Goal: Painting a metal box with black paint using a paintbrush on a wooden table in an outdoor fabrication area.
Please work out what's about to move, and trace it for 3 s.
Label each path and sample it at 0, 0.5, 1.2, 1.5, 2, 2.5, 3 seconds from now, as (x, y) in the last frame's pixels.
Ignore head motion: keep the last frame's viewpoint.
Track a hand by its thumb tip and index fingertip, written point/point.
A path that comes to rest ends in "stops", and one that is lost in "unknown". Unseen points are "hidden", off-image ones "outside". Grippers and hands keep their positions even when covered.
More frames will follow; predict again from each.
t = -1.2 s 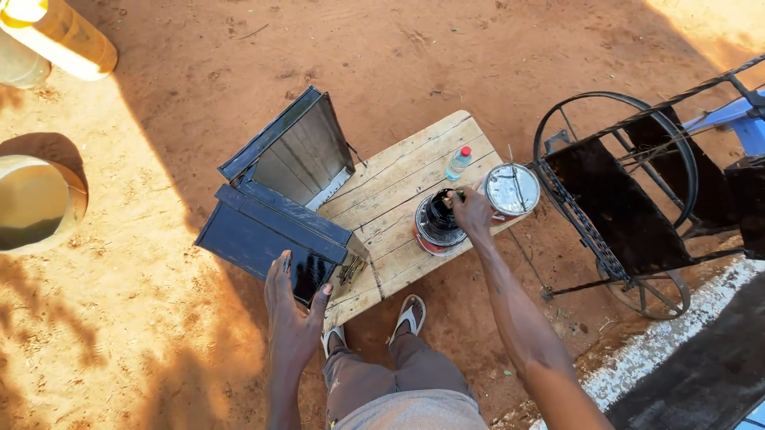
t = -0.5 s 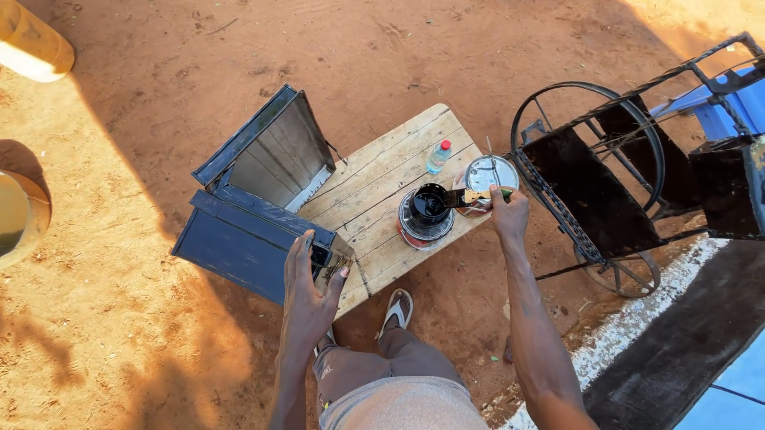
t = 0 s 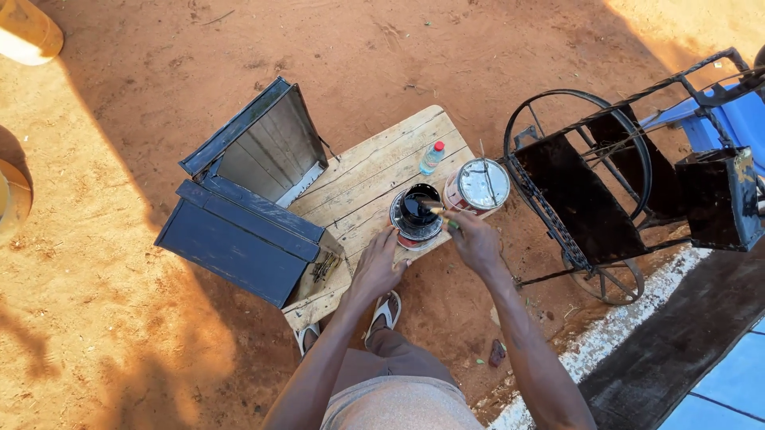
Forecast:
paintbrush with wooden handle: (438, 211) (444, 246) (453, 232) (446, 249) (335, 346) (221, 361) (219, 317)
left hand: (410, 264)/(398, 231) (412, 250)/(407, 215) (403, 296)/(398, 267) (376, 314)/(386, 280) (196, 249)/(216, 234) (127, 273)/(185, 237) (138, 229)/(207, 206)
right hand: (445, 227)/(443, 215) (450, 268)/(447, 258) (469, 248)/(471, 239) (473, 274)/(469, 264) (336, 392)/(325, 382) (211, 408)/(210, 383) (206, 360)/(209, 338)

